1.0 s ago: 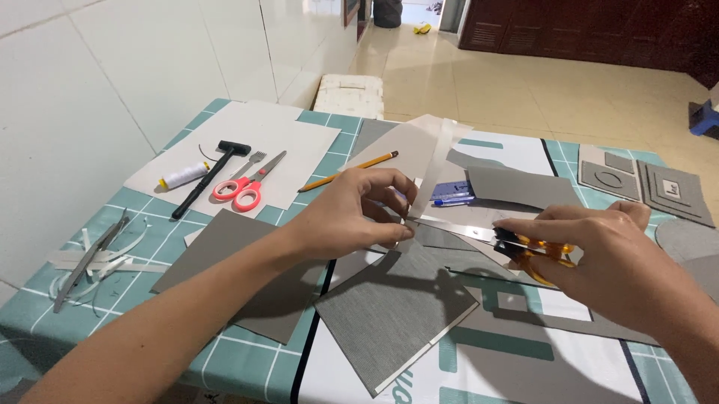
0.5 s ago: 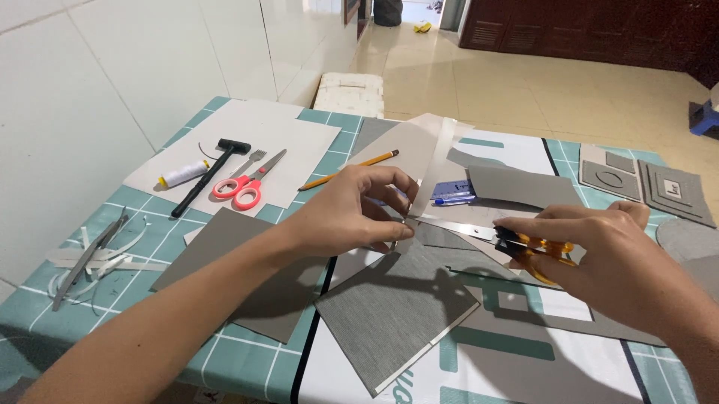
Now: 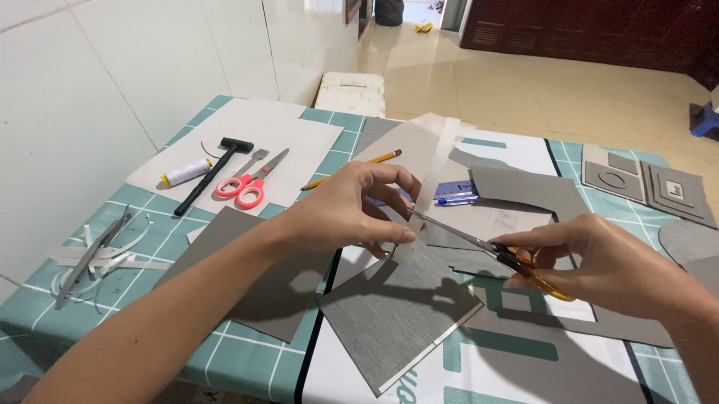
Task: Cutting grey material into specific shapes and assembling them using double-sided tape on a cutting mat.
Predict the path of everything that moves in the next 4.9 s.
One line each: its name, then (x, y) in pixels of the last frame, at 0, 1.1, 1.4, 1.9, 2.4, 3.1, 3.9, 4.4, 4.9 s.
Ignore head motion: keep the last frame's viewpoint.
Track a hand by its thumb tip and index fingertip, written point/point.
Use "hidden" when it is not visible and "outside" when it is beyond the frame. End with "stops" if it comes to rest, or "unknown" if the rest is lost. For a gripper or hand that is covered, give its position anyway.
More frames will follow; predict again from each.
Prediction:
orange-handled scissors: (497, 250) (478, 249) (493, 217) (495, 220) (523, 188) (499, 205) (472, 241) (462, 243) (524, 216)
roll of double-sided tape: (407, 221) (401, 229) (378, 177) (306, 135) (313, 166) stops
strip of white tape: (439, 163) (448, 169) (391, 100) (341, 76) (450, 169) (481, 201) (404, 149) (413, 163) (437, 189)
left hand: (415, 239)/(420, 210) (414, 248)/(425, 213) (378, 192)/(377, 146) (326, 155)/(327, 118) (425, 223)/(451, 215) (454, 255)/(454, 219) (411, 175)/(407, 174) (398, 173)/(415, 172) (414, 177)/(439, 211)
right hand: (515, 279)/(490, 243) (509, 275)/(479, 242) (503, 265)/(493, 210) (511, 254)/(502, 218) (520, 216)/(504, 195) (485, 244)/(489, 193) (474, 275)/(451, 229) (461, 287)/(447, 233) (488, 249)/(502, 211)

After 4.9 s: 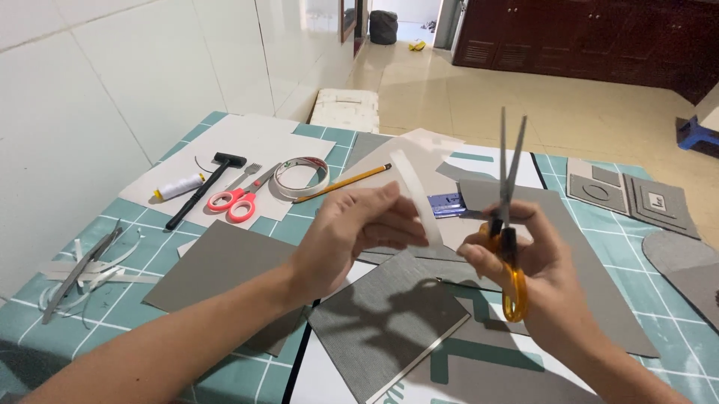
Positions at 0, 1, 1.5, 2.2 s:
orange-handled scissors: (503, 224) (500, 291) (515, 284) (584, 210)
strip of white tape: (418, 199) (458, 231) (458, 236) (465, 244)
left hand: (395, 187)/(420, 220) (452, 291)/(455, 266) (437, 270)/(441, 261) (430, 279)/(438, 276)
right hand: (470, 257)/(483, 220) (468, 266)/(493, 261) (455, 276)/(502, 247) (506, 217)/(557, 200)

